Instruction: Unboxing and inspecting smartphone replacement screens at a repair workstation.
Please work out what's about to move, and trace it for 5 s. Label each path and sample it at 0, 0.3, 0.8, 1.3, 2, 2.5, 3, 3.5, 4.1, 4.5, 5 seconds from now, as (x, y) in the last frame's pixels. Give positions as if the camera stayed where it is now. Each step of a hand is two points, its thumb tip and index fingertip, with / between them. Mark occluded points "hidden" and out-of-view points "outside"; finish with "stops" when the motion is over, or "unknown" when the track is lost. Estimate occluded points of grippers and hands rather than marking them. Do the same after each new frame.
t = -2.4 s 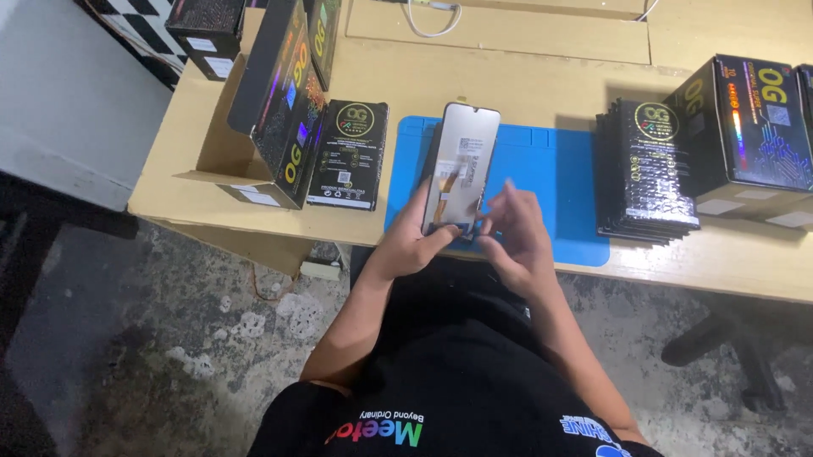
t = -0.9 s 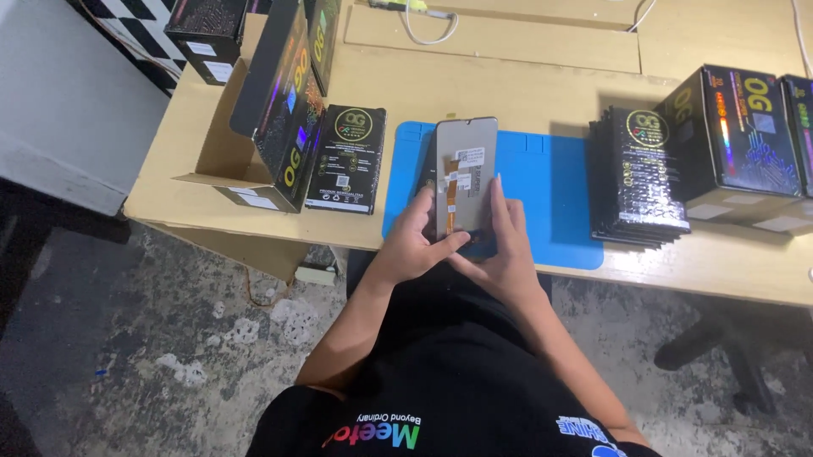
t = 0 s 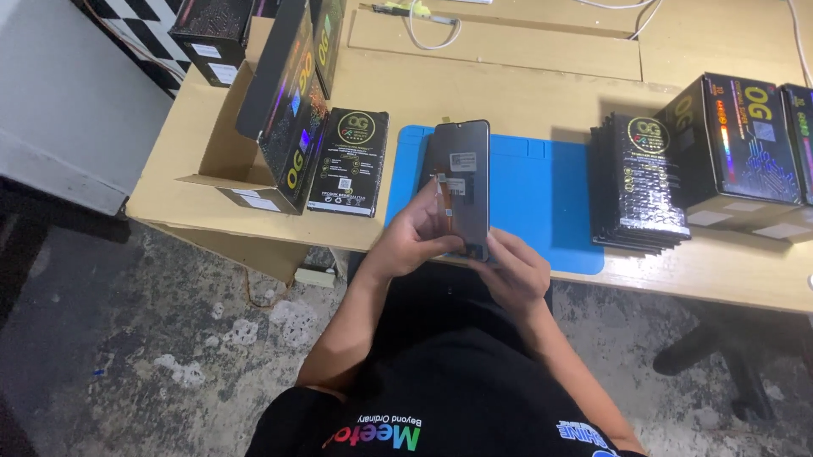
phone screen with black OG film: (461, 188) (457, 197) (497, 231) (501, 255) (503, 245) (503, 208) (534, 202) (530, 206) (516, 220) (505, 232) (479, 260)
left hand: (467, 250)/(456, 169) (464, 254)/(456, 169) (469, 280)/(480, 198) (462, 290)/(496, 234) (462, 284)/(492, 226) (481, 258)/(492, 206) (515, 281)/(533, 208) (513, 271)/(528, 244) (511, 289)/(520, 285) (506, 283)/(511, 280) (464, 254)/(466, 248)
right hand: (465, 259)/(485, 235) (477, 273)/(474, 260) (510, 257)/(507, 250) (574, 251)/(568, 226) (572, 239)/(562, 210) (496, 227)/(555, 167) (530, 211)/(549, 164) (526, 221)/(538, 167) (512, 235)/(528, 165) (501, 254)/(516, 173) (473, 288)/(474, 191)

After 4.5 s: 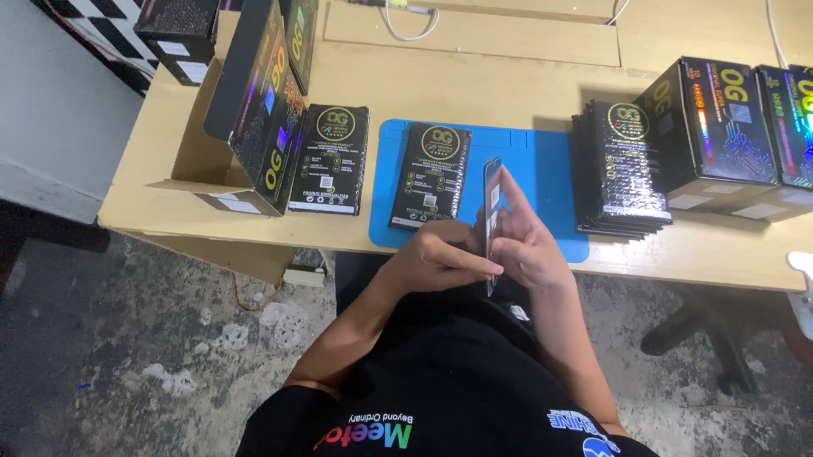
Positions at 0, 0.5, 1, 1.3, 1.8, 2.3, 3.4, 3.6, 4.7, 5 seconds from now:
phone screen with black OG film: (492, 226) (467, 255) (468, 255) (487, 232) (520, 207) (520, 188) (494, 174) (502, 195) (461, 248) (475, 242)
left hand: (495, 277)/(500, 273) (452, 250)/(453, 243) (445, 247)/(445, 235) (488, 262)/(489, 255) (482, 266)/(494, 259) (473, 231)/(483, 217) (460, 232)/(442, 199) (461, 247)/(446, 206) (427, 205)/(440, 192) (418, 208)/(442, 181)
right hand: (488, 248)/(500, 166) (462, 284)/(459, 186) (467, 290)/(463, 194) (481, 257)/(497, 169) (503, 224)/(515, 194) (544, 220)/(529, 158) (505, 219)/(494, 187) (506, 219)/(499, 203) (470, 248)/(469, 260) (481, 242)/(475, 246)

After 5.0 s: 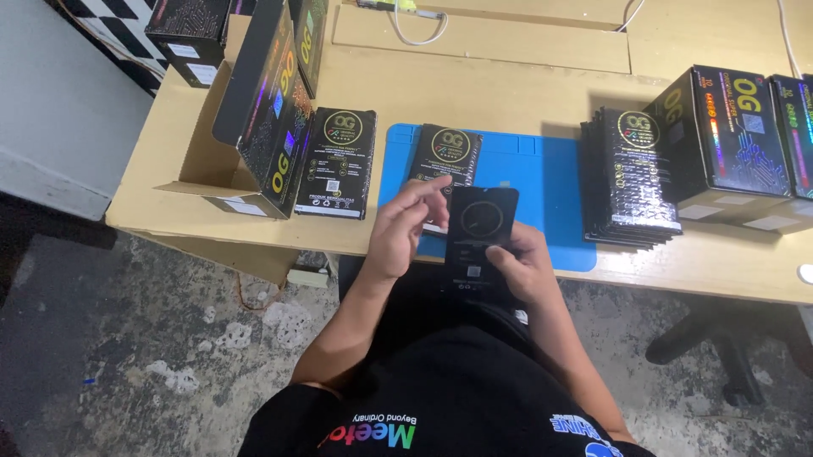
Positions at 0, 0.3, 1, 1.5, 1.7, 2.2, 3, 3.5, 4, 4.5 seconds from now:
phone screen with black OG film: (480, 244) (521, 199) (595, 192) (576, 195) (576, 191) (538, 191) hidden hidden hidden hidden
black OG bubble pouch: (443, 170) (443, 175) (455, 205) (451, 231) (460, 230) (471, 223) (464, 208) (545, 164) (646, 170) (633, 166)
left hand: (423, 208)/(448, 181) (465, 208)/(432, 149) (456, 249)/(449, 157) (444, 268)/(468, 191) (457, 276)/(475, 189) (471, 261)/(476, 180) (493, 252)/(464, 161) (532, 221)/(493, 132) (617, 234)/(623, 175) (613, 227)/(615, 179)
right hand: (486, 243)/(480, 247) (525, 218)/(517, 207) (587, 210)/(592, 206) (574, 207)/(578, 203) (569, 204)/(571, 200) (544, 215)/(528, 192) (534, 236)/(542, 181) (553, 240)/(589, 202) (649, 234)/(683, 213) (649, 222)/(675, 201)

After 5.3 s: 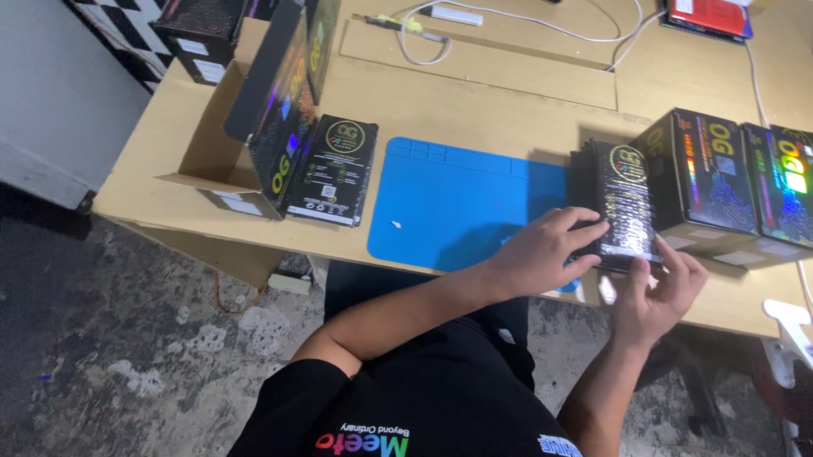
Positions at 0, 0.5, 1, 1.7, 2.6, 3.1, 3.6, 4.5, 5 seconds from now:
black OG bubble pouch: (333, 169) (333, 169) (333, 169) (333, 169) (347, 177) (349, 179) (350, 179) (352, 180) (356, 177)
left hand: (595, 261)/(607, 225) (532, 252)/(541, 230) (368, 250)/(374, 240) (164, 400)/(46, 369) (374, 232)/(366, 213) (369, 226)/(363, 219) stops

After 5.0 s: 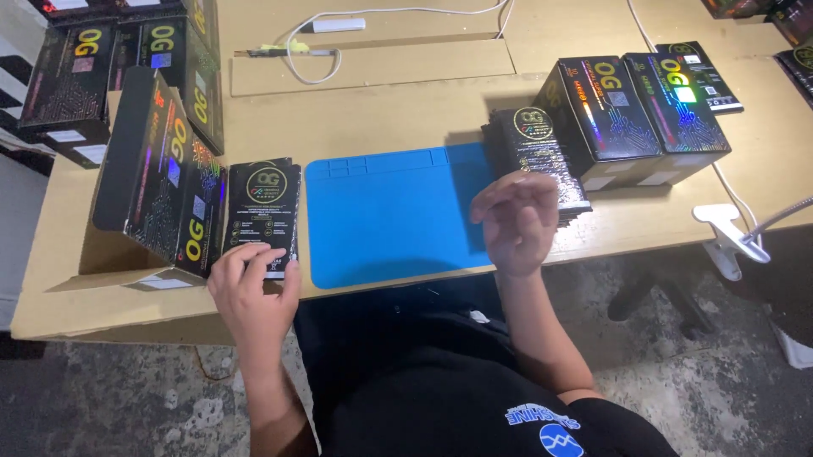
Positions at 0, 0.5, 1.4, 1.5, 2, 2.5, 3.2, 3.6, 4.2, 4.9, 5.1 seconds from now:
red Meetoo pouch: hidden hidden (729, 358) (702, 336) (414, 205) (381, 202) (402, 211) (390, 211) (400, 240) (407, 241) (400, 228)
Meetoo phone screen with flex cable: hidden hidden hidden hidden hidden hidden hidden hidden hidden (545, 216) (571, 196)
left hand: (291, 259)/(283, 254) (292, 259)/(283, 255) (289, 261)/(280, 257) (290, 260)/(284, 256) (393, 298)/(372, 213) (362, 230)/(368, 188) (365, 226)/(354, 196) (391, 251)/(346, 192) (396, 271)/(378, 212) (402, 271)/(378, 225) (398, 266)/(370, 213)
right hand: (532, 209)/(517, 181) (491, 223)/(480, 201) (730, 354)/(725, 360) (695, 311)/(699, 331) (426, 220)/(419, 199) (405, 224)/(419, 174) (437, 212)/(466, 175) (434, 214)/(457, 181) (466, 226)/(444, 227) (588, 210)/(576, 215) (625, 201)/(611, 202)

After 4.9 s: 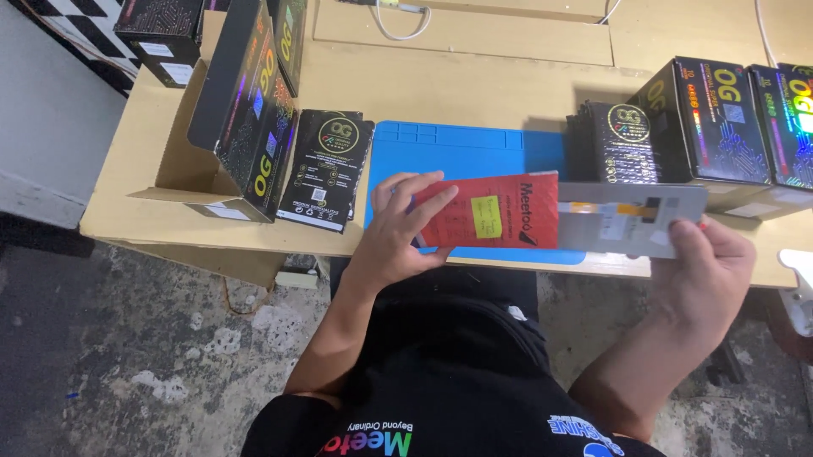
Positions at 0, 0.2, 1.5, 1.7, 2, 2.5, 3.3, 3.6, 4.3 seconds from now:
red Meetoo pouch: (480, 213) (474, 199) (489, 163) stops
Meetoo phone screen with flex cable: (622, 218) (657, 203) (455, 149) (431, 129) (438, 132) (434, 142) (441, 149) stops
left hand: (457, 244)/(450, 192) (455, 239)/(441, 179) (431, 200)/(454, 154) (431, 213)/(437, 146) (439, 232)/(444, 142) (445, 230)/(440, 135) (444, 221)/(426, 137) (446, 220)/(425, 135) (439, 209)/(426, 128)
right hand: (676, 221)/(659, 224) (720, 220)/(703, 218) (496, 223)/(492, 216) (487, 246)/(480, 224) (501, 259)/(459, 247) (450, 225)/(444, 226) (470, 220)/(466, 247) (470, 217)/(472, 249) (450, 234)/(447, 221)

